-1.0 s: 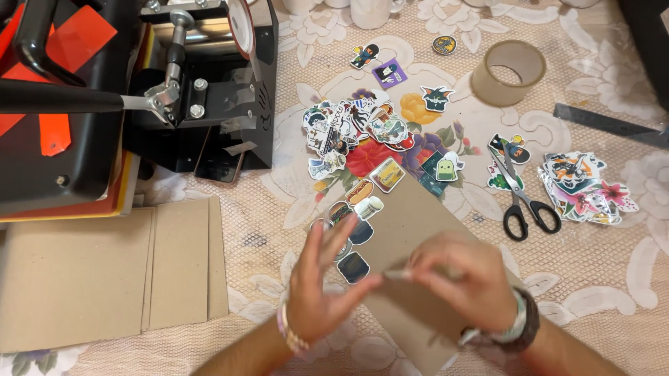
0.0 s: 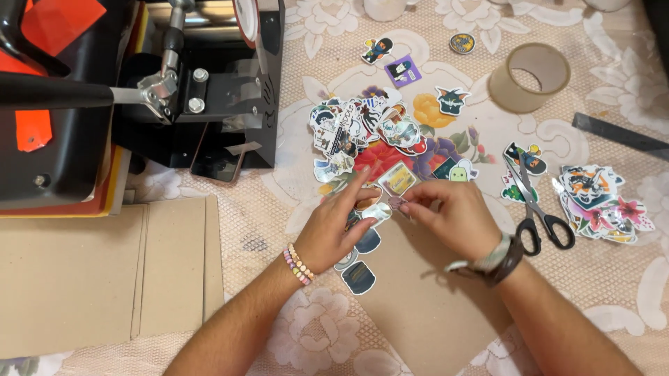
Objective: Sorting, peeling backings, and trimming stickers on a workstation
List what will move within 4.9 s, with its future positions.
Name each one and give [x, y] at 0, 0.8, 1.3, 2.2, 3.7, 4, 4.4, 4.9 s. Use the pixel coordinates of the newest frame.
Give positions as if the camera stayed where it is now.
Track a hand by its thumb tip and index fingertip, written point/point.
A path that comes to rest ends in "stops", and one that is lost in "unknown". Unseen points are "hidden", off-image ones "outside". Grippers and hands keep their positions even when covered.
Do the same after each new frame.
small pink sticker: [396, 203] [397, 226] [412, 189] [409, 189] [388, 200] stops
left hand: [373, 219]/[369, 167] [381, 229]/[348, 180] [376, 222]/[385, 178] [381, 221]/[387, 174] [375, 214]/[370, 150] [373, 213]/[384, 165] [368, 210]/[383, 165] [334, 167]/[339, 150]
right hand: [407, 210]/[403, 200] [407, 227]/[405, 226] [421, 201]/[427, 195] [418, 203]/[423, 200] [398, 213]/[394, 205] [399, 213]/[394, 206] [395, 223]/[394, 215] [482, 188]/[481, 169]

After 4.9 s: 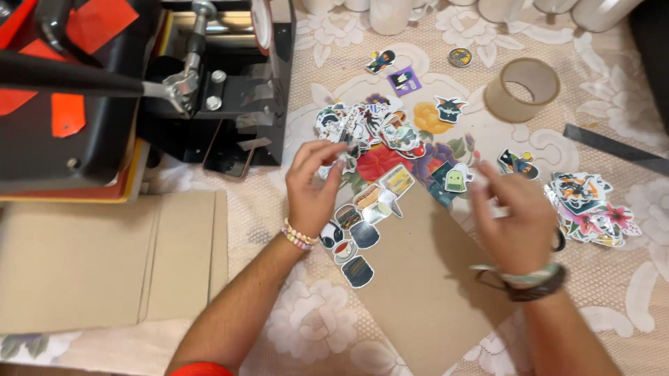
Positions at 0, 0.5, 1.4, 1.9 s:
black-handled scissors: [526, 210] [523, 212] [441, 293] [440, 286]
small piece of clear tape: [346, 153] [295, 188] [418, 247] [418, 242]
left hand: [340, 160]/[345, 145] [293, 203]/[289, 190] [408, 257]/[414, 241] [411, 251]/[414, 240]
right hand: [478, 184]/[477, 166] [523, 240]/[523, 219] [408, 328]/[418, 297] [410, 306]/[419, 286]

